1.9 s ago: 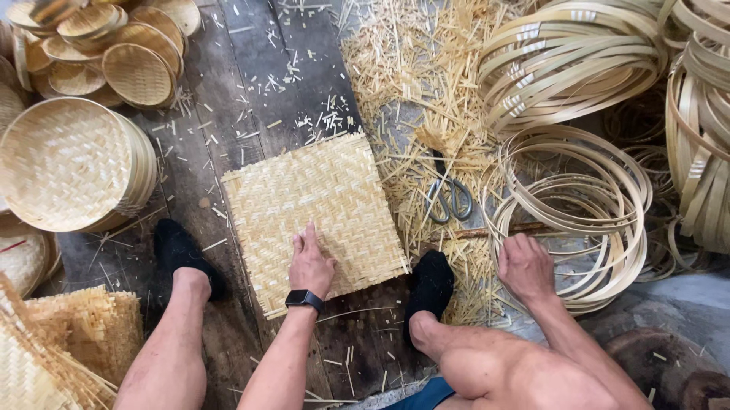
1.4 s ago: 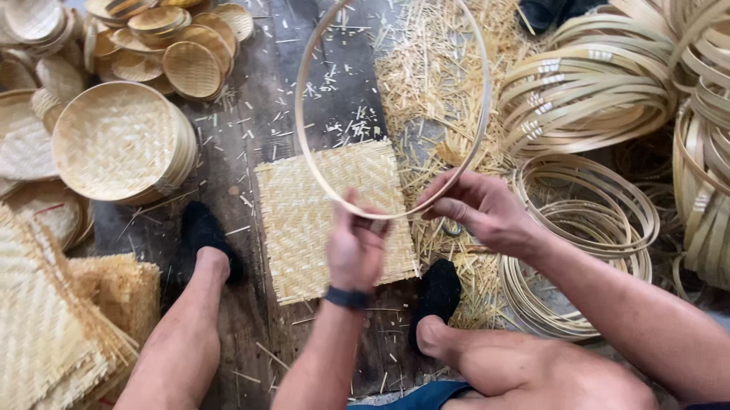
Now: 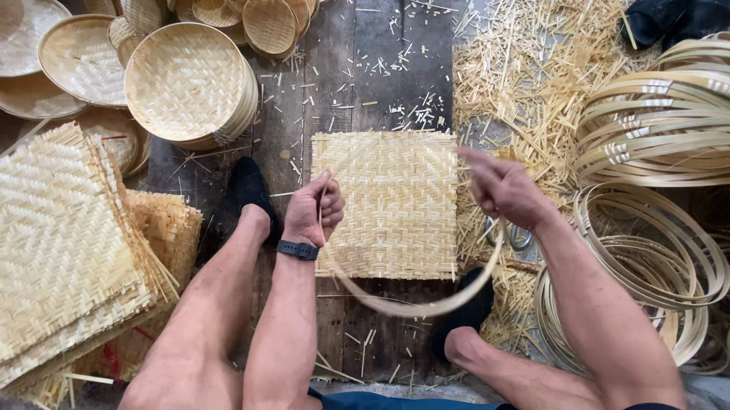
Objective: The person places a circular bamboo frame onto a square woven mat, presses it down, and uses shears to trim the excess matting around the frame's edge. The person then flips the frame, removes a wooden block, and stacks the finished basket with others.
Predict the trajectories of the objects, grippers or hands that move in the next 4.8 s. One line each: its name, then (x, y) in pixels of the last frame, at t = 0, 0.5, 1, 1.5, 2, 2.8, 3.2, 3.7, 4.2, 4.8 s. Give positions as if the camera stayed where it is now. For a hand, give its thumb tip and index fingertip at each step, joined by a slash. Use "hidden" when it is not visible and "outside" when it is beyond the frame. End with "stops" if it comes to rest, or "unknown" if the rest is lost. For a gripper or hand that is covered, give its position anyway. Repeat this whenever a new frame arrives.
thin bamboo hoop: (411, 225) (415, 222) (414, 167) (403, 176) (436, 189) (432, 181) (432, 173) (397, 168) (397, 187) (385, 166)
left hand: (320, 169)/(325, 188) (340, 159)/(327, 177) (310, 177)/(333, 187) (306, 179)/(330, 183) (382, 199)/(410, 202) (356, 191)/(369, 214) (339, 187)/(349, 214) (301, 187)/(318, 200) (313, 189)/(325, 182) (398, 210)/(400, 180)
right hand: (476, 164)/(461, 157) (490, 156)/(511, 182) (512, 152)/(498, 187) (496, 158)/(478, 160) (487, 187)/(471, 191) (504, 173)/(487, 178) (521, 160)/(505, 163) (488, 157)/(471, 159) (474, 174)/(469, 171) (450, 169)/(463, 152)

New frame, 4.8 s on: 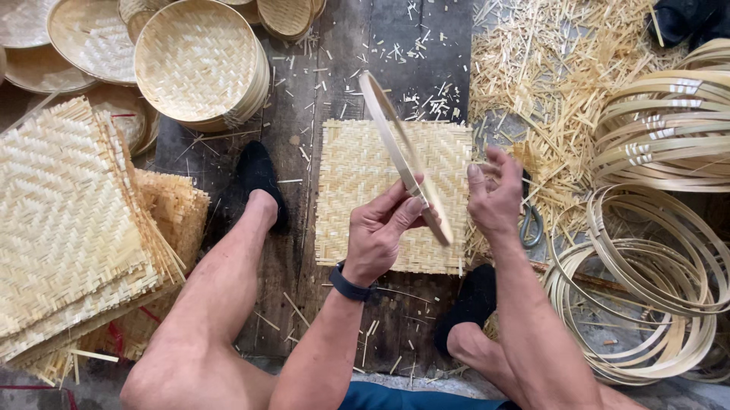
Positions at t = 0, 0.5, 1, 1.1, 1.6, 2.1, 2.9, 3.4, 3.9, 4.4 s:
thin bamboo hoop: (405, 159) (458, 254) hidden hidden hidden hidden hidden hidden hidden hidden
circular bamboo frame hoop: hidden hidden hidden hidden hidden (673, 275) (512, 227) (484, 314) (471, 264) (440, 182)
left hand: (416, 206)/(419, 174) (378, 186)/(400, 185) (364, 183)/(356, 165) (366, 186)/(361, 171) (377, 195)/(378, 184) (398, 207)/(397, 197) (434, 182)/(454, 187) (428, 164)/(433, 227) (399, 165)/(423, 204) (338, 137)/(361, 146)
right hand: (469, 165)/(483, 149) (417, 171)/(447, 182) outside outside (630, 283)/(628, 283) (642, 281)/(640, 274) (506, 243)/(526, 184) (427, 221)/(464, 209) (442, 184)/(458, 180) (546, 146)/(534, 126)

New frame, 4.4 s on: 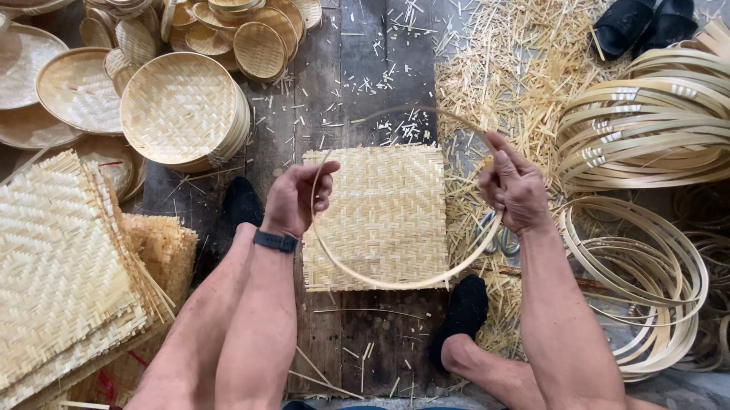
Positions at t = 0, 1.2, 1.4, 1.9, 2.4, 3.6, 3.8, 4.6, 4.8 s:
square woven bamboo mat: (374, 218) (374, 218) (374, 218) (374, 218) (374, 218) (374, 218) (374, 218) (374, 218) (369, 190)
circular bamboo frame hoop: (408, 197) (378, 168) (370, 174) (366, 168) (378, 213) (376, 213) (378, 214) (376, 215) (376, 204)
left hand: (310, 164)/(333, 170) (276, 162)/(290, 177) (265, 162)/(278, 177) (270, 169)/(286, 181) (287, 191)/(297, 203) (317, 223)/(310, 215) (317, 224)/(311, 217) (315, 222)/(308, 217) (334, 168)/(324, 154)
right hand: (500, 155)/(488, 137) (483, 166)/(462, 188) (477, 172)/(467, 204) (466, 173)/(444, 188) (455, 172)/(456, 197) (433, 204)/(439, 200) (435, 207)/(441, 203) (419, 205)/(428, 192) (352, 253)/(353, 217)

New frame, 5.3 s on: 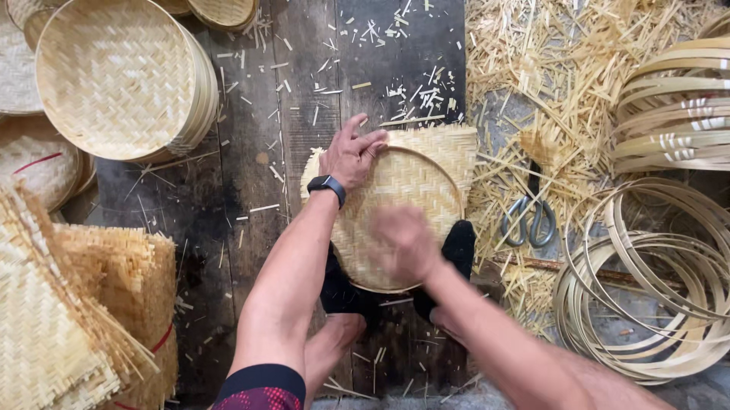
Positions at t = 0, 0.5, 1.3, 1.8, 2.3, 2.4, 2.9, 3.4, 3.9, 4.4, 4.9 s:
square woven bamboo mat: (396, 210) (393, 215) (391, 223) (392, 230) (394, 227) (392, 228) (383, 201) (376, 235) (413, 232) (411, 252) (420, 257)
circular bamboo frame hoop: (397, 219) (395, 221) (390, 224) (393, 230) (394, 228) (392, 228) (383, 201) (376, 237) (416, 234) (411, 255) (418, 260)
round wooden block: hidden hidden hidden hidden hidden hidden hidden hidden (415, 231) (409, 252) (416, 255)
left hand: (383, 146)/(384, 138) (388, 134)/(375, 150) (394, 141)/(379, 159) (331, 147)/(328, 144) (316, 179)/(329, 209) (316, 177)/(326, 205) (302, 198)/(294, 196) (289, 216)/(306, 215) (308, 212)/(334, 207) (385, 264)/(350, 230) (401, 262)/(373, 231)
right hand: (368, 245)/(374, 212) (411, 150)/(410, 143) (436, 150)/(431, 170) (346, 157)/(363, 156) (334, 163)/(364, 163) (340, 160)/(361, 150) (537, 261)/(543, 250) (454, 218)/(442, 216) (509, 214)/(478, 205) (418, 243)/(416, 204) (492, 237)/(494, 230)

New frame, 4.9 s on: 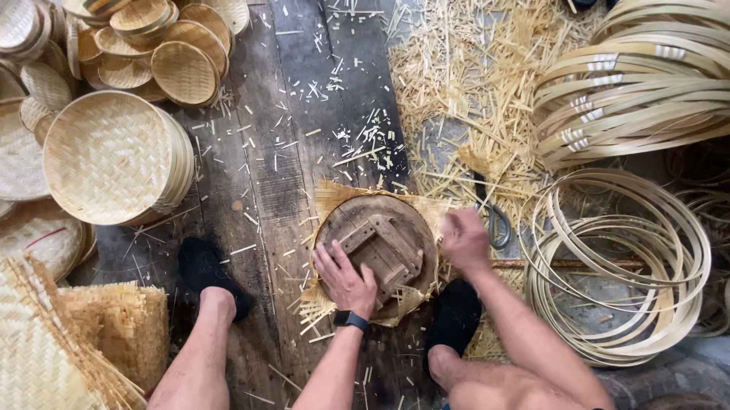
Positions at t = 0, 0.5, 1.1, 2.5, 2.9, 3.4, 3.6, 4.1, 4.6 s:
square woven bamboo mat: (376, 253) (371, 235) (370, 236) (370, 246) (370, 246) (373, 252) (371, 255) (367, 256) (363, 254)
circular bamboo frame hoop: (375, 255) (371, 238) (370, 237) (370, 243) (371, 246) (373, 252) (371, 255) (367, 256) (364, 254)
grey-handled shears: (485, 212) (486, 211) (443, 218) (427, 208) (426, 211) (426, 212) (441, 220) (442, 222) (445, 232)
round wooden block: (375, 253) (371, 238) (370, 238) (369, 244) (369, 247) (372, 253) (370, 255) (366, 256) (363, 254)
left hand: (365, 262)/(332, 237) (406, 257)/(381, 214) (404, 258)/(389, 214) (371, 285)/(399, 251) (410, 273)/(376, 231) (401, 292)/(381, 241) (389, 302)/(382, 249) (366, 307)/(379, 257) (385, 279)/(366, 237)
right hand: (444, 226)/(446, 220) (478, 227)/(479, 225) (448, 231)/(464, 227) (449, 211)/(455, 210) (441, 216)/(454, 204) (444, 214)/(452, 211) (453, 221)/(462, 221) (448, 226)/(461, 225) (444, 236)/(462, 231)

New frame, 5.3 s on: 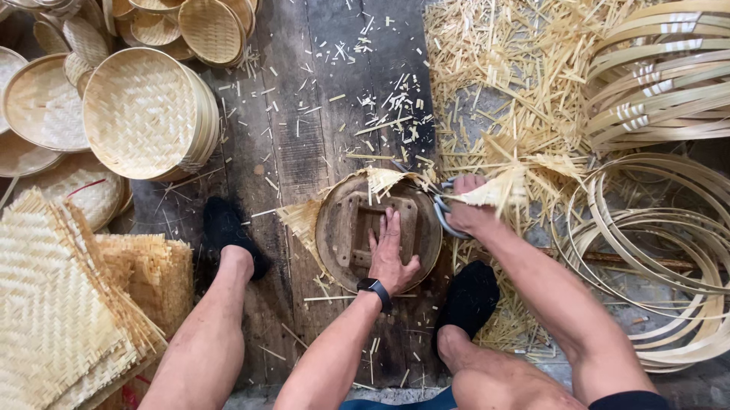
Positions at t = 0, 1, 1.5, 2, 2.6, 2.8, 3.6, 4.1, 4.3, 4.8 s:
grey-handled shears: (439, 198) (440, 195) (439, 193) (443, 198) (467, 204) (444, 200) (458, 207) (455, 183) (517, 203) (568, 137)
trimmed mat offcut: hidden hidden hidden hidden (457, 183) (457, 183) (494, 183) (492, 163) (530, 166) (520, 114)
left hand: (416, 259)/(394, 211) (384, 279)/(407, 238) (423, 252)/(391, 214) (416, 270)/(399, 221) (393, 286)/(404, 239) (391, 289)/(406, 242) (367, 287)/(394, 266) (369, 290)/(398, 268) (372, 287)/(398, 266) (375, 291)/(398, 266)
right hand: (459, 195)/(465, 198) (459, 203)/(476, 199) (464, 203)/(470, 204) (450, 200)/(475, 194) (475, 205)/(489, 206) (454, 205)/(478, 194) (472, 213)/(484, 215) (469, 191)/(478, 199) (512, 214)/(533, 222) (564, 140)/(600, 131)

